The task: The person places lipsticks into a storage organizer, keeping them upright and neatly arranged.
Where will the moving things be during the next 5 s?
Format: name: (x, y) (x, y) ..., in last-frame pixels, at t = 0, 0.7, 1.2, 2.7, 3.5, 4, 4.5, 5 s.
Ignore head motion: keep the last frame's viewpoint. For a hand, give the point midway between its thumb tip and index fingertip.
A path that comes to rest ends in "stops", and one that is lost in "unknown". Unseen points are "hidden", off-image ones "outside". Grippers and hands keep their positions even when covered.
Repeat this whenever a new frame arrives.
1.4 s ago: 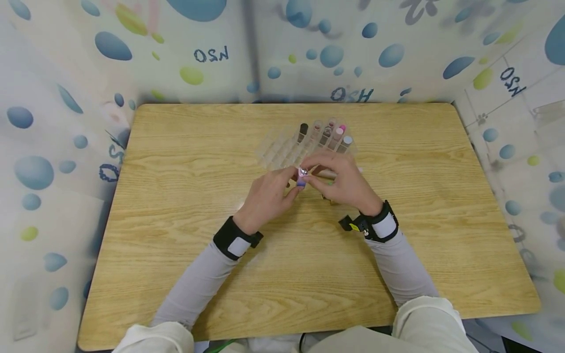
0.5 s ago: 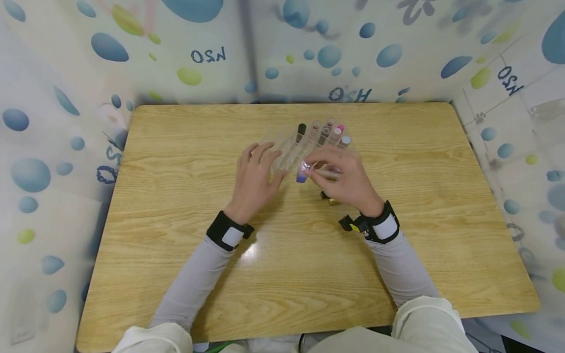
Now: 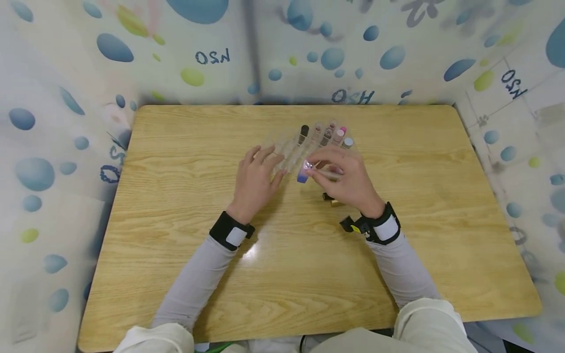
pink and blue gradient lipstick: (305, 172) (306, 160) (308, 152) (312, 131) (313, 131) (312, 134) (311, 137) (310, 139)
right hand: (302, 169) (304, 155) (307, 144) (309, 122) (311, 122) (308, 126) stops

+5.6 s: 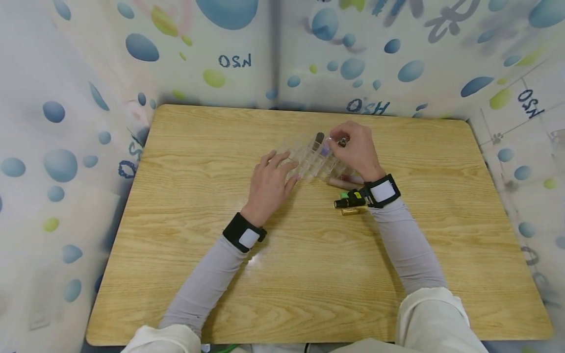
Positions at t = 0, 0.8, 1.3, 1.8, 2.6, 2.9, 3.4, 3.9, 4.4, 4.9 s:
left hand: (293, 169) (293, 169) (293, 169) (293, 169) (293, 170) (294, 169) (309, 177) (324, 196) (325, 199) (323, 202)
right hand: (323, 138) (322, 141) (322, 141) (322, 140) (334, 164) (335, 176) (347, 191) (356, 205) (357, 213) (356, 214)

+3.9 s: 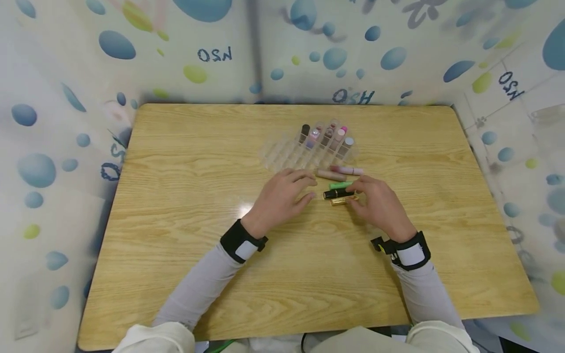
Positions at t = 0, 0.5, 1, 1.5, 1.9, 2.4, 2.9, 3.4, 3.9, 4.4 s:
slim gold lipstick: (343, 200) (343, 201) (342, 201) (329, 197) (319, 197) (314, 194) (312, 189) (311, 183) (308, 177) (313, 170)
left hand: (311, 188) (312, 192) (310, 195) (312, 195) (312, 195) (306, 194) (305, 191) (306, 188) (305, 182) (292, 169)
right hand: (343, 196) (345, 204) (344, 205) (330, 201) (319, 200) (311, 195) (308, 190) (304, 184) (306, 176) (311, 166)

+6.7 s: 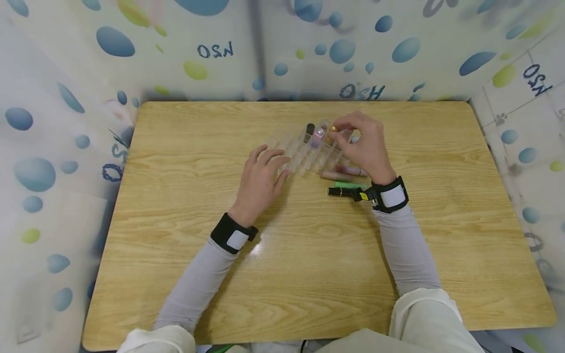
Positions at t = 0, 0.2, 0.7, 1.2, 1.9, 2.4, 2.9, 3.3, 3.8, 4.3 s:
right hand: (328, 129) (328, 130) (327, 131) (326, 133) (325, 135) (324, 136) (323, 138) (324, 137) (324, 139) (338, 153)

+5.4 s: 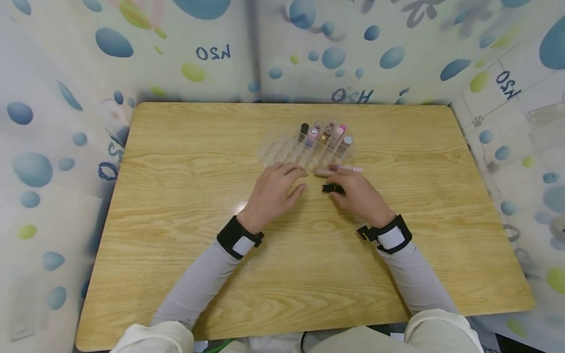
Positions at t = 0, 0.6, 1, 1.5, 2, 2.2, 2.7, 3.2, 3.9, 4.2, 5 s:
black lipstick with gold band: (335, 188) (334, 191) (337, 187) (334, 182) (322, 187) (319, 186) (314, 186) (313, 186) (310, 185) (312, 183) (320, 170)
left hand: (302, 180) (304, 183) (305, 185) (307, 188) (311, 190) (312, 191) (310, 192) (309, 191) (306, 188) (305, 185) (283, 166)
right hand: (322, 189) (322, 192) (322, 187) (320, 180) (314, 183) (314, 183) (310, 185) (308, 187) (306, 186) (309, 183) (318, 170)

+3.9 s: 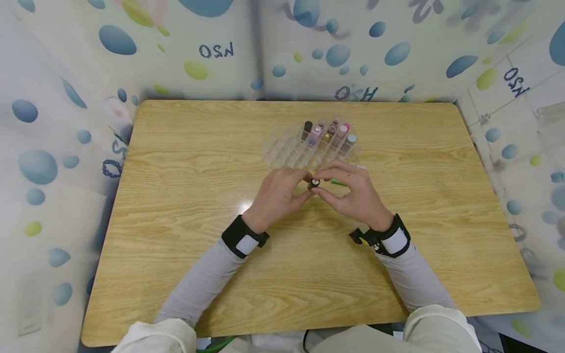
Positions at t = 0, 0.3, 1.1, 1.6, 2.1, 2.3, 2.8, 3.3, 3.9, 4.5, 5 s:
black lipstick with gold band: (313, 183) (315, 182) (323, 169) (329, 161) (335, 152) (336, 148) (337, 138) (337, 138) (336, 142) (335, 143) (334, 146)
left hand: (309, 186) (309, 184) (286, 164) (283, 162) stops
right hand: (309, 185) (312, 181) (321, 169) (327, 161) (334, 150) (334, 145) (336, 134) (336, 133) (336, 135) (333, 137) (332, 141)

